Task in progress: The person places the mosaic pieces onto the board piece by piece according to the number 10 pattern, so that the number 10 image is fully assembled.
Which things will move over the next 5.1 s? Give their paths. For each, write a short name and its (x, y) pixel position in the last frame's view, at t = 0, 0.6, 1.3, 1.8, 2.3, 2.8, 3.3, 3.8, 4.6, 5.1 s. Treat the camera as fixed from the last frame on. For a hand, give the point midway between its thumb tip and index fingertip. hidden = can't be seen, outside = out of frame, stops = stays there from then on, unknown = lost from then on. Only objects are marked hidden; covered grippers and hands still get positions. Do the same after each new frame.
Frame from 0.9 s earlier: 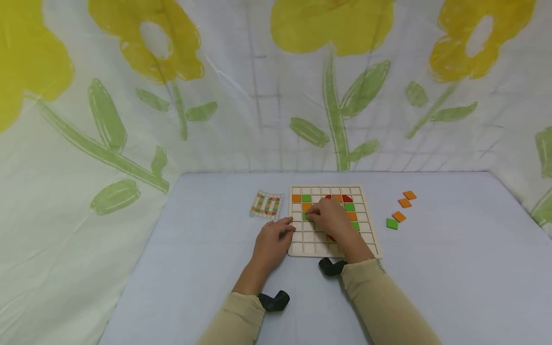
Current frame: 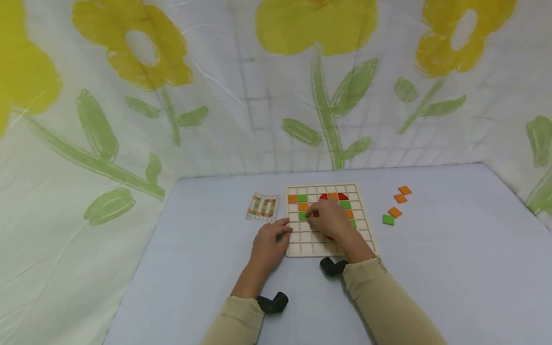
orange square mosaic tile: (394, 212) (390, 211) (386, 211) (369, 196) (307, 223) stops
green square mosaic tile: (388, 219) (388, 219) (388, 219) (388, 219) (388, 219) (388, 219) (388, 219) (382, 217) (376, 213) (362, 196)
right hand: (305, 219) (370, 199) (382, 211) (362, 197) (304, 222) (301, 224) (309, 220) (357, 206) (372, 214) (357, 198)

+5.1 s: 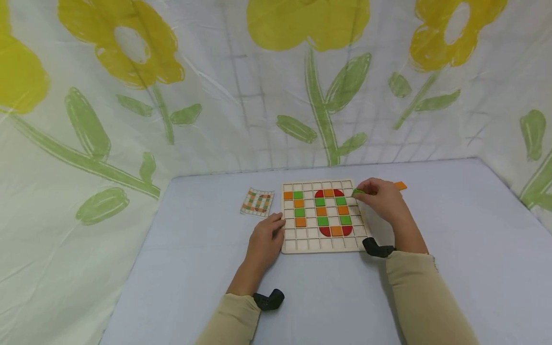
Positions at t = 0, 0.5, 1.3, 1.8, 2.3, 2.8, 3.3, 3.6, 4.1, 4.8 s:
green square mosaic tile: (357, 193) (305, 228) (302, 233) stops
orange square mosaic tile: (401, 186) (401, 186) (401, 186) (398, 186) (396, 186) (378, 197) (376, 199) (366, 191) (323, 210) (314, 231)
orange square mosaic tile: (396, 194) (396, 194) (396, 194) (394, 194) (392, 195) hidden hidden hidden (387, 209) (387, 209)
right hand: (352, 194) (302, 226) (307, 223) (373, 185) (385, 193) (372, 198) (370, 201) (362, 193) (322, 212) (309, 231)

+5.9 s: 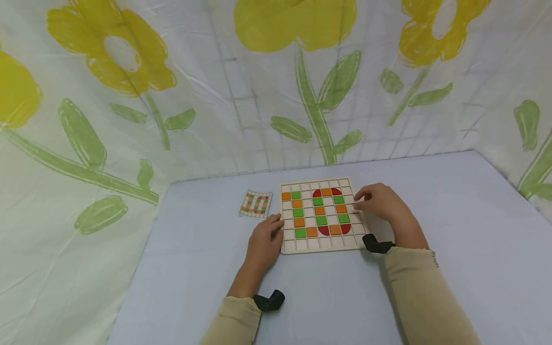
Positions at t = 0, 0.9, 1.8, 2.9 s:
orange square mosaic tile: hidden (380, 204) (328, 204) (288, 234)
right hand: (351, 204) (374, 207) (323, 204) (284, 237)

